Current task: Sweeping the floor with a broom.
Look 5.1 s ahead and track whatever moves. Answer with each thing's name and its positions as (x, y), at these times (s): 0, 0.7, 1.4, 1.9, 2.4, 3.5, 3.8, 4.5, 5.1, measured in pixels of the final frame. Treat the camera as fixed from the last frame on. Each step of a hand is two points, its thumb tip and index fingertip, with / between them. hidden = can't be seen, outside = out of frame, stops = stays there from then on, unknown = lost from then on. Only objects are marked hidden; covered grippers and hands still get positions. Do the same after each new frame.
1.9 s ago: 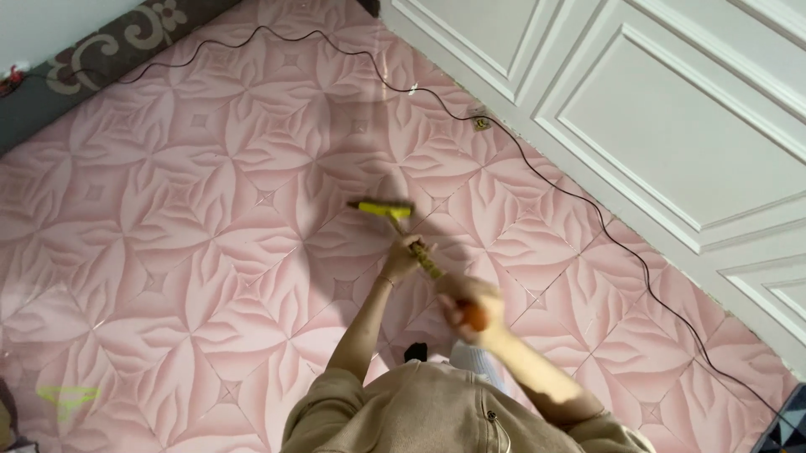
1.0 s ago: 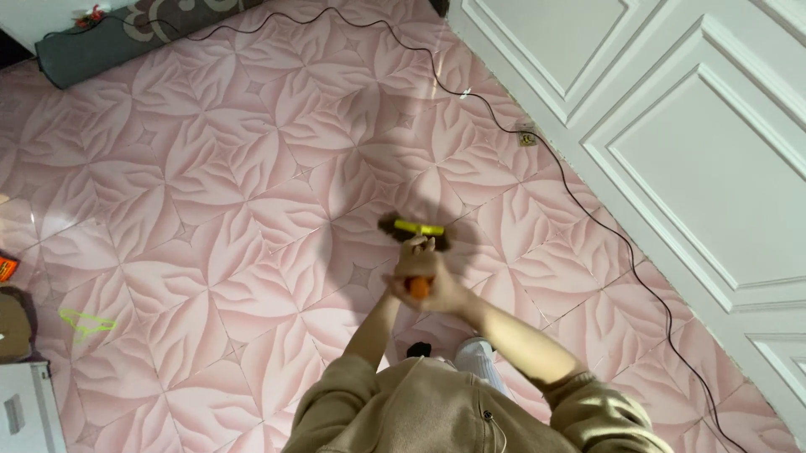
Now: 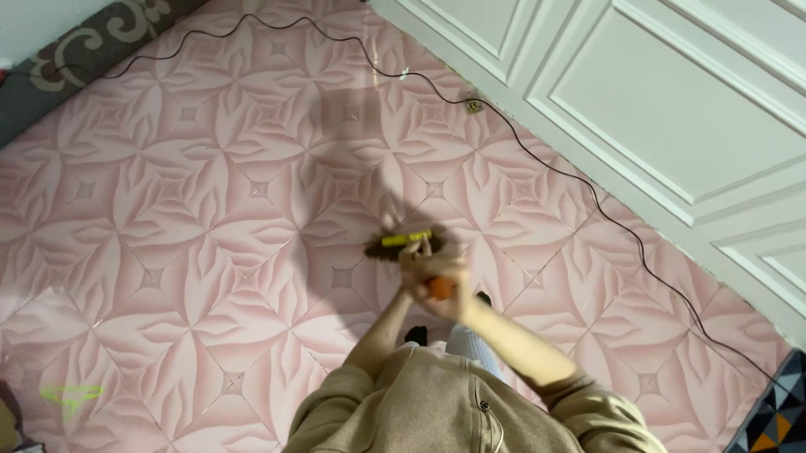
yellow broom with orange-tipped handle: (419, 252) (484, 268) (482, 276) (567, 320) outside outside outside outside outside
left hand: (438, 246)/(434, 261) (496, 280)/(499, 269) (483, 275)/(482, 275) (563, 312)/(567, 307) (647, 450)/(635, 438) outside outside (566, 410)/(551, 418) (543, 426)/(539, 416)
right hand: (415, 276)/(418, 280) (614, 319)/(610, 344) (541, 323)/(543, 332) (725, 414)/(710, 419) outside outside outside outside outside

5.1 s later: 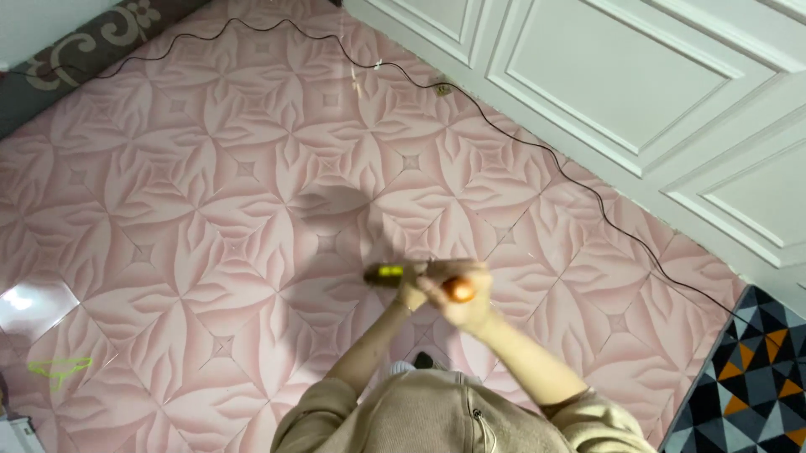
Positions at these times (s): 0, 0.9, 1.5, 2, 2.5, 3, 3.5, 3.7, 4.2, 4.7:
yellow broom with orange-tipped handle: (421, 277) (397, 281) (352, 222) (411, 181) (425, 204) (422, 190) (462, 159) (446, 151) (375, 148) (427, 87)
left hand: (439, 274)/(437, 269) (408, 290)/(394, 294) (394, 218)/(388, 226) (436, 189)/(431, 194) (446, 212)/(443, 219) (432, 197)/(429, 196) (490, 188)/(488, 188) (469, 187)/(463, 186) (386, 173)/(390, 166) (458, 132)/(451, 138)
right hand: (423, 280)/(426, 280) (469, 204)/(475, 222) (313, 246)/(329, 251) (434, 132)/(435, 149) (422, 195)/(430, 211) (439, 221)/(441, 226) (436, 98)/(457, 107) (453, 86)/(466, 102) (387, 146)/(393, 158) outside/(437, 0)

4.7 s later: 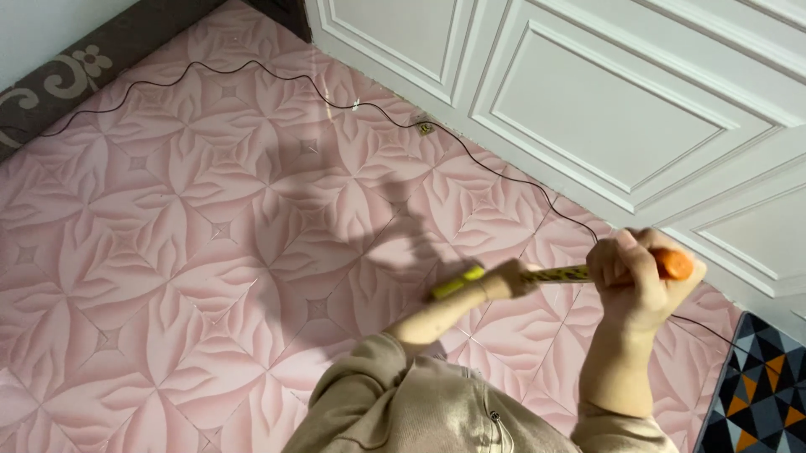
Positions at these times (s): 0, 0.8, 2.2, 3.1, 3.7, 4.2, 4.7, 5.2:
yellow broom with orange-tipped handle: (531, 277) (436, 274) (469, 269) (592, 207) (534, 178) (576, 163) (621, 177) (516, 177)
left hand: (538, 287)/(526, 288) (434, 277)/(437, 275) (470, 282)/(469, 282) (586, 232)/(573, 233) (531, 193)/(530, 192) (568, 182)/(563, 184) (613, 207)/(610, 201) (507, 189)/(503, 190)
right hand: (634, 240)/(633, 279) (477, 311)/(471, 317) (520, 267)/(519, 288) (707, 143)/(699, 174) (617, 144)/(624, 163) (707, 123)/(701, 146) (705, 108)/(712, 128) (595, 164)/(594, 179)

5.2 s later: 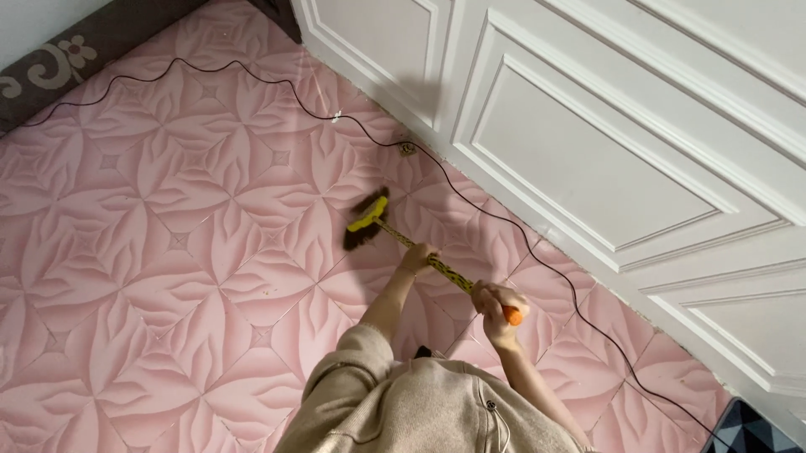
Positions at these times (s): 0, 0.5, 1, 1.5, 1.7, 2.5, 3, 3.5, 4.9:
yellow broom with orange-tipped handle: (433, 262) (486, 292) (413, 279) (374, 279) (308, 287) (219, 229) (153, 250) (177, 240) (251, 248)
left hand: (443, 257)/(440, 257) (496, 299)/(484, 303) (429, 269)/(419, 276) (401, 270)/(385, 275) (337, 275)/(334, 279) (280, 210)/(278, 214) (215, 246)/(203, 261) (227, 234)/(227, 243) (299, 240)/(288, 244)
right hand: (491, 293)/(490, 311) (597, 255)/(594, 287) (448, 319)/(447, 332) (467, 277)/(462, 292) (364, 191)/(370, 189) (143, 268)/(148, 253) (121, 146)/(126, 163) (120, 196)/(138, 221) (181, 308)/(194, 313)

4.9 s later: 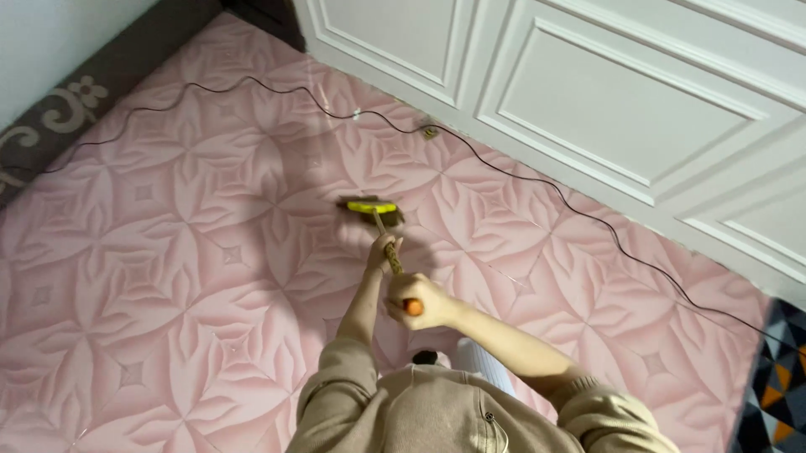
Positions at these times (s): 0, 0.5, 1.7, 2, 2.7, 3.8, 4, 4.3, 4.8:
yellow broom with orange-tipped handle: (389, 250) (528, 272) (523, 306) (662, 412) (592, 395) (762, 303) (705, 268) (690, 254) (772, 287)
left hand: (403, 239)/(393, 246) (549, 287)/(524, 283) (518, 308)/(516, 305) (648, 416)/(651, 415) (569, 377)/(561, 381) (726, 310)/(708, 308) (664, 271)/(652, 269) (647, 254)/(639, 256) (717, 290)/(699, 290)
right hand: (389, 309)/(401, 311) (618, 187)/(614, 216) (662, 374)/(634, 399) outside outside outside outside outside outside

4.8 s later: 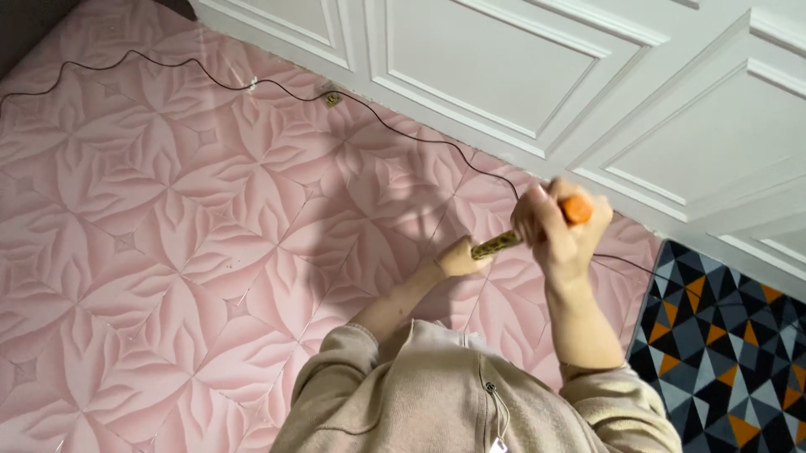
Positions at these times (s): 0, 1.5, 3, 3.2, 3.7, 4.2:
yellow broom with orange-tipped handle: (479, 252) (390, 256) (503, 275) (510, 279) (757, 333) (603, 245)
left hand: (493, 256)/(482, 257) (410, 256)/(403, 257) (493, 264)/(489, 269) (497, 270)/(489, 266) (718, 332)/(719, 325) (576, 243)/(569, 244)
right hand: (537, 187)/(549, 226) (428, 264)/(437, 286) (591, 317)/(590, 336) (593, 340)/(593, 355) outside (743, 249)/(745, 274)

